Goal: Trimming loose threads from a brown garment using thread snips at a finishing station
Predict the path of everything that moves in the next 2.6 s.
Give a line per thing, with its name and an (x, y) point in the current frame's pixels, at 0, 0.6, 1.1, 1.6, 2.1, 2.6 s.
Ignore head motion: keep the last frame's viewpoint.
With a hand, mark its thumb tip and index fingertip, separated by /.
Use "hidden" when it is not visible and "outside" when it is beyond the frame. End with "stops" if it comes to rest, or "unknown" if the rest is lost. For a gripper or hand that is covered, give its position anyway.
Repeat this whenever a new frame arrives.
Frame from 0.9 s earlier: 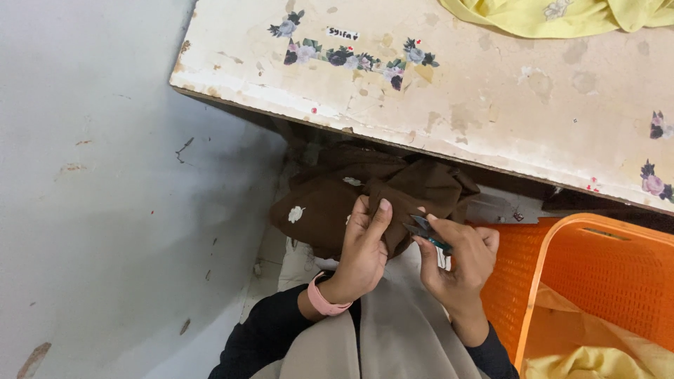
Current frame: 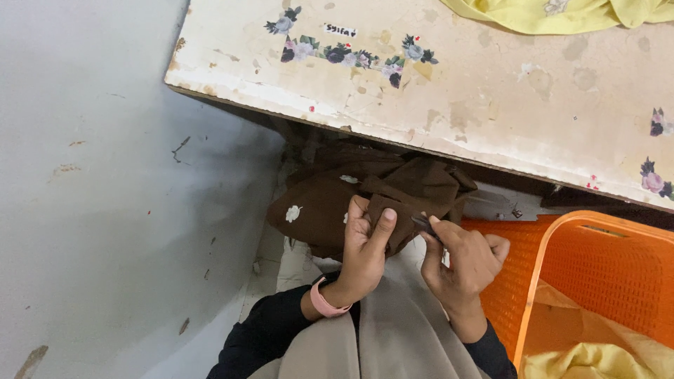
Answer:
brown garment with white flowers: (385, 194) (406, 209) (387, 211) (384, 190) (396, 194) (403, 200)
teal thread snips: (430, 228) (517, 231) (578, 229) (553, 243) (491, 220) (469, 223)
left hand: (387, 213)/(377, 220) (408, 237)/(371, 225) (336, 173)/(343, 173) (466, 260)/(441, 234) (442, 219)/(395, 203) (442, 234)/(401, 211)
right hand: (429, 227)/(432, 221) (481, 217)/(487, 225) (540, 208)/(541, 223) (507, 229)/(512, 238) (477, 217)/(497, 205) (470, 219)/(473, 216)

